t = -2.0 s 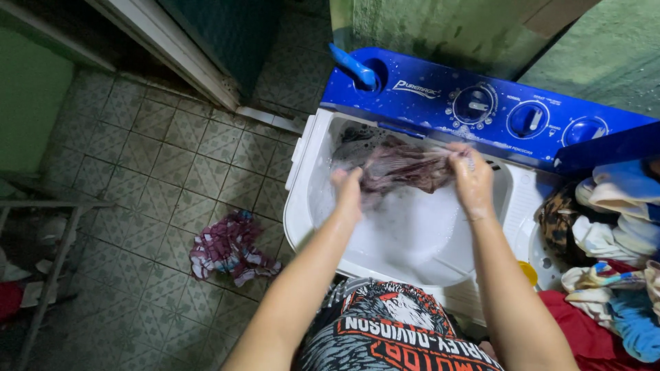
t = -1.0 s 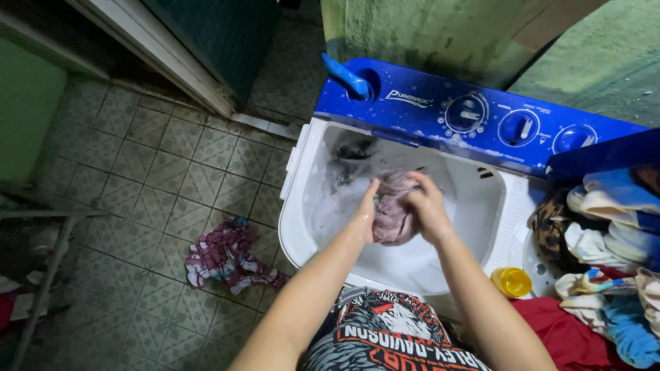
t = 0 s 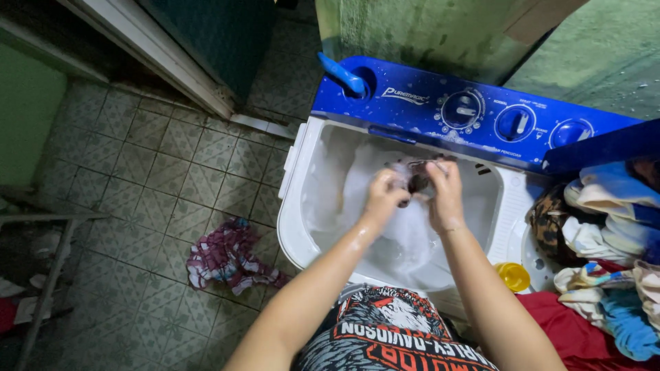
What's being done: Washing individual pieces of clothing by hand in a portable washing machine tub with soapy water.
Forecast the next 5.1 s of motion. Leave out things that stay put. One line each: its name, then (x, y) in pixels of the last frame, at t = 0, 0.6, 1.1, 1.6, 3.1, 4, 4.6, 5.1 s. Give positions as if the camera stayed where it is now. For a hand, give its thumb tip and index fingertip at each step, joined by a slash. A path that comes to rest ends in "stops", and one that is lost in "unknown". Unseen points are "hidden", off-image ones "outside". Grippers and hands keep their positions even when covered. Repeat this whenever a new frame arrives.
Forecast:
pink striped garment: (410, 177) (395, 193) (377, 174) (412, 210) (384, 190) (387, 200) (428, 218) (396, 204)
yellow detergent cap: (511, 277) (511, 277) (511, 277) (474, 241) (401, 227) (499, 260) (509, 282) (509, 282)
left hand: (406, 195)/(401, 186) (404, 186)/(407, 192) (396, 196)/(391, 189) (410, 208)/(425, 203) (393, 224)/(406, 198) (394, 202)/(401, 199) (418, 238)/(436, 226) (382, 202)/(395, 206)
right hand: (434, 167)/(437, 162) (391, 208)/(395, 207) (451, 247)/(471, 222) (453, 254)/(485, 227) (414, 201)/(390, 192) (488, 265)/(503, 237) (469, 209)/(462, 188) (411, 169)/(418, 176)

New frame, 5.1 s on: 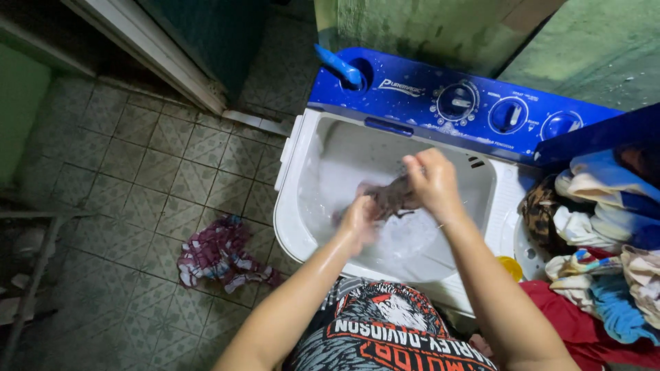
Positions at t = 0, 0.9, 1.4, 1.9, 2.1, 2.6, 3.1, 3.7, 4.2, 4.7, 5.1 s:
pink striped garment: (390, 198) (390, 196) (356, 193) (390, 192) (382, 194) (383, 195) (371, 196) (395, 199) (378, 199) (402, 167) (394, 173)
left hand: (376, 196)/(389, 200) (378, 176)/(399, 174) (369, 171)/(384, 169) (383, 178)/(399, 176) (370, 172)/(381, 172) (374, 182)/(389, 177) (363, 174)/(383, 183) (391, 198)/(381, 183) (410, 213)/(399, 175) (430, 191)/(432, 173) (393, 146)/(391, 155)
right hand: (404, 162)/(412, 169) (393, 164)/(401, 177) (351, 226)/(359, 215) (395, 159)/(395, 162) (393, 184)/(386, 174) (386, 158)/(390, 171) (364, 225)/(365, 204) (403, 165)/(395, 169) (393, 192)/(396, 189) (387, 223)/(382, 193) (427, 181)/(433, 168)

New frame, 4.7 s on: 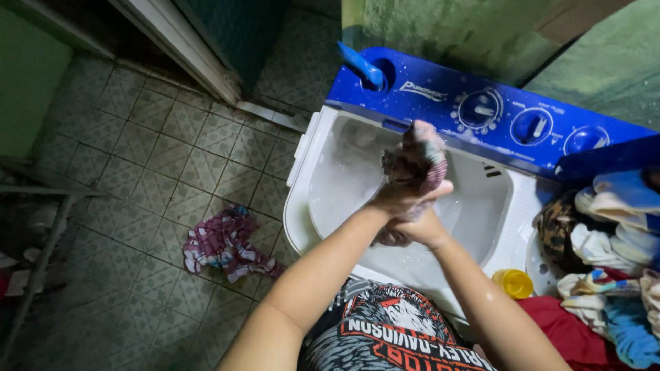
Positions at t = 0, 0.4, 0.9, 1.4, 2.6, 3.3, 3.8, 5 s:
pink striped garment: (417, 170) (408, 175) (406, 180) (404, 200) (403, 186) (403, 196) (380, 199) (402, 196)
left hand: (446, 195)/(448, 178) (409, 148)/(407, 157) (408, 177)/(420, 188) (395, 193)/(402, 193) (371, 184)/(375, 180) (397, 186)/(418, 191) (395, 182)/(401, 183) (346, 169)/(352, 165)
right hand: (397, 225)/(394, 195) (441, 185)/(447, 172) (398, 193)/(403, 192) (434, 173)/(423, 175) (459, 174)/(462, 173) (371, 230)/(375, 218) (385, 203)/(393, 199) (457, 216)/(457, 203)

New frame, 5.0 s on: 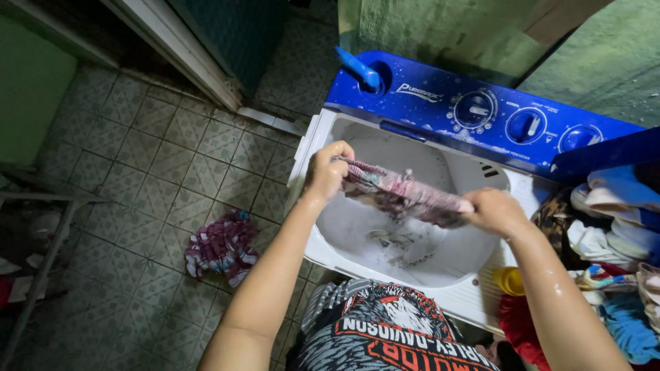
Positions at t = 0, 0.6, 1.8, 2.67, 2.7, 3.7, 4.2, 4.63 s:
pink striped garment: (402, 196) (414, 196) (404, 187) (407, 185) (407, 188) (412, 180) (436, 162) (376, 213)
left hand: (346, 168)/(352, 165) (394, 188)/(408, 195) (386, 177)/(395, 176) (414, 190)/(419, 163) (416, 191)/(422, 159) (403, 184)/(404, 173) (402, 182)/(437, 211) (373, 179)/(384, 188)
right hand: (458, 217)/(457, 204) (427, 191)/(430, 182) (431, 173)/(433, 173) (452, 187)/(443, 180) (448, 187)/(433, 181) (445, 164)/(432, 167) (420, 186)/(430, 183) (444, 277)/(457, 252)

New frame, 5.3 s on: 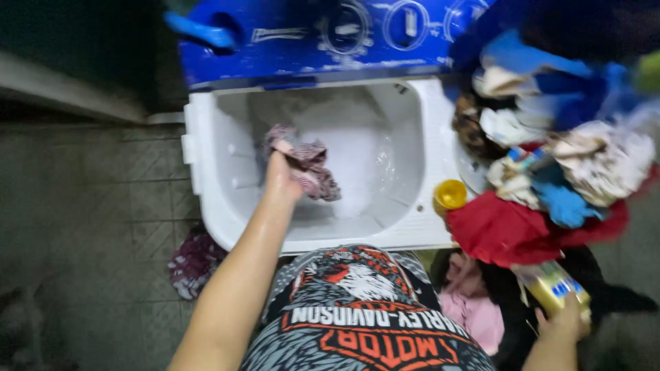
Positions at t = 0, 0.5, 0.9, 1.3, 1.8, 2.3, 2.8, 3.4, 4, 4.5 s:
pink striped garment: (304, 165) (292, 175) (288, 177) (291, 185) (281, 192) (279, 192) (278, 191) (273, 193) (274, 190) (281, 178)
gold and purple detergent bottle: (552, 289) (587, 294) (510, 265) (462, 275) (508, 252) (503, 249) (494, 244) (498, 240) (483, 238) (489, 238)
left hand: (289, 141)/(306, 140) (283, 156)/(291, 155) (272, 161)/(280, 159) (275, 169)/(280, 169) (267, 177)/(273, 176) (264, 180)/(270, 177) (267, 180)/(271, 178) (263, 180)/(267, 178) (264, 180)/(267, 179) (262, 180)/(277, 171)
right hand: (574, 291)/(582, 307) (631, 276)/(615, 227) (557, 247)/(544, 190) (480, 238)/(452, 216) (512, 200)/(493, 202) (504, 201)/(488, 216) (499, 198)/(480, 220) (504, 195)/(485, 213) (492, 193)/(469, 214) (498, 193)/(477, 215)

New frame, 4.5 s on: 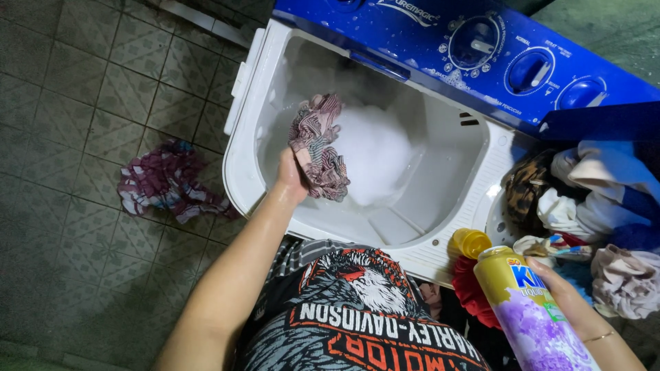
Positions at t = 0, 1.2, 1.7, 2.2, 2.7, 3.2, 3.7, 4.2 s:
pink striped garment: (319, 149) (318, 151) (320, 153) (323, 154) (368, 168) (397, 192) (416, 165) (425, 167)
yellow detergent cap: (470, 243) (470, 243) (470, 243) (470, 243) (476, 237) (470, 205) (482, 187) (491, 182)
gold and purple detergent bottle: (530, 311) outside (500, 342) (474, 333) stops
left hand: (298, 143)/(317, 140) (304, 135)/(321, 132) (307, 133)/(325, 131) (311, 136)/(328, 135) (348, 163)/(379, 156) (373, 169)/(419, 164) (412, 174)/(447, 175) (427, 173)/(464, 180)
right hand: (528, 261)/(494, 270) (581, 364)/(622, 344) (523, 363)/outside unknown

